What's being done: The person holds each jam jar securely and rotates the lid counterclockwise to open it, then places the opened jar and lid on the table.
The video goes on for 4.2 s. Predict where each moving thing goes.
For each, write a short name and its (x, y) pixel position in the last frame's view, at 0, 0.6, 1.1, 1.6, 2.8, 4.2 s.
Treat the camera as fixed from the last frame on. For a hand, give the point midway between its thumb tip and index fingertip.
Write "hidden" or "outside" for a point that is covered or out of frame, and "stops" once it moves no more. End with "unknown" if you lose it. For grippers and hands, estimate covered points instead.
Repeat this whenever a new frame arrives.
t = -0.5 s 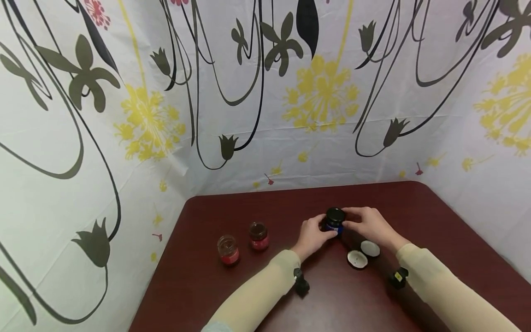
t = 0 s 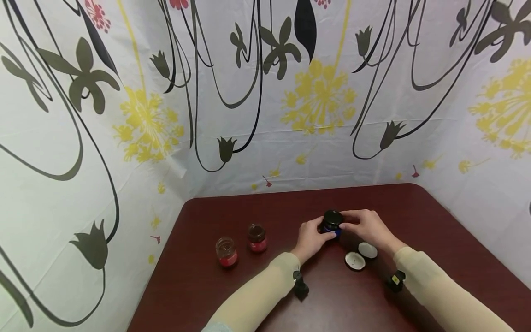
blue-labeled jam jar: (331, 228) (330, 228) (324, 227) (317, 227) (304, 233) (291, 243)
black jar lid with white inside: (333, 217) (331, 217) (327, 216) (320, 215) (308, 221) (299, 231)
left hand: (337, 225) (334, 224) (330, 223) (325, 225) (311, 231) (300, 240)
right hand: (344, 220) (343, 219) (338, 219) (332, 219) (320, 224) (307, 233)

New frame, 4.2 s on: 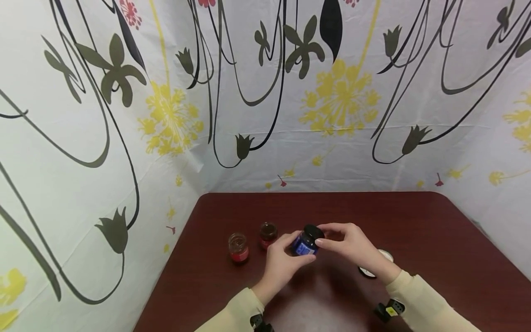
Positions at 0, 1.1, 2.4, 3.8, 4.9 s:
blue-labeled jam jar: (305, 244) (312, 253) (313, 257) (313, 261) (311, 265)
black jar lid with white inside: (314, 233) (321, 241) (323, 245) (323, 249) (320, 255)
left hand: (314, 243) (320, 250) (322, 257) (322, 263) (320, 267)
right hand: (322, 236) (324, 241) (326, 247) (325, 251) (325, 246)

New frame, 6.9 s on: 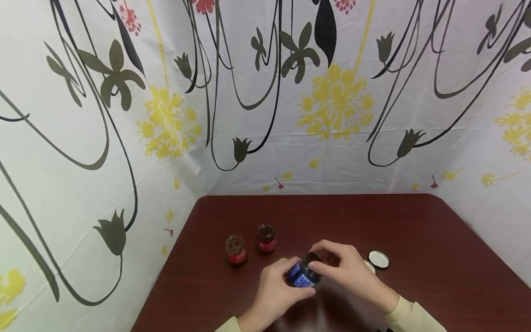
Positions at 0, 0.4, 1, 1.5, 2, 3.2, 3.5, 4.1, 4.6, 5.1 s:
blue-labeled jam jar: (303, 274) (304, 272) (305, 271) (303, 266) (300, 257) (295, 262) (293, 265) (289, 268) (284, 270) (280, 269)
black jar lid with white inside: (314, 264) (316, 262) (316, 260) (315, 256) (310, 248) (304, 252) (302, 255) (300, 258) (301, 261) (309, 262)
left hand: (315, 276) (316, 275) (316, 274) (313, 267) (310, 256) (306, 263) (304, 266) (301, 270) (296, 270) (290, 271)
right hand: (316, 259) (317, 259) (318, 258) (316, 253) (311, 240) (302, 249) (301, 252) (299, 257) (300, 259) (308, 264)

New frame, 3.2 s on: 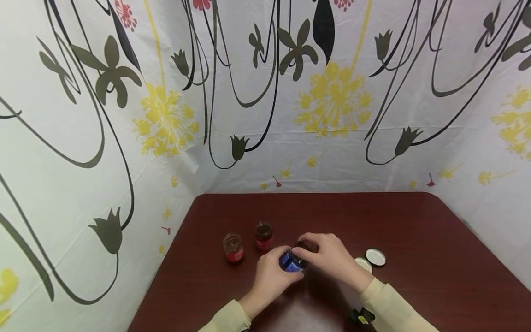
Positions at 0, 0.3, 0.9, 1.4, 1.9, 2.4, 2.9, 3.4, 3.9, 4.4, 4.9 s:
blue-labeled jam jar: (293, 260) (291, 263) (286, 266) (282, 268) (278, 268) (272, 266) (266, 266) (262, 265) (260, 265) (257, 264) (256, 264)
black jar lid with white inside: (302, 250) (300, 253) (297, 256) (298, 259) (306, 261) (316, 261) (325, 260) (336, 260) (349, 258) (356, 260) (367, 260)
left hand: (304, 261) (302, 264) (298, 268) (293, 268) (287, 269) (279, 267) (273, 266) (270, 266) (268, 265) (266, 264) (264, 264)
right hand: (299, 247) (299, 250) (296, 255) (298, 257) (305, 262) (315, 262) (325, 261) (335, 261) (348, 259) (360, 260) (372, 260)

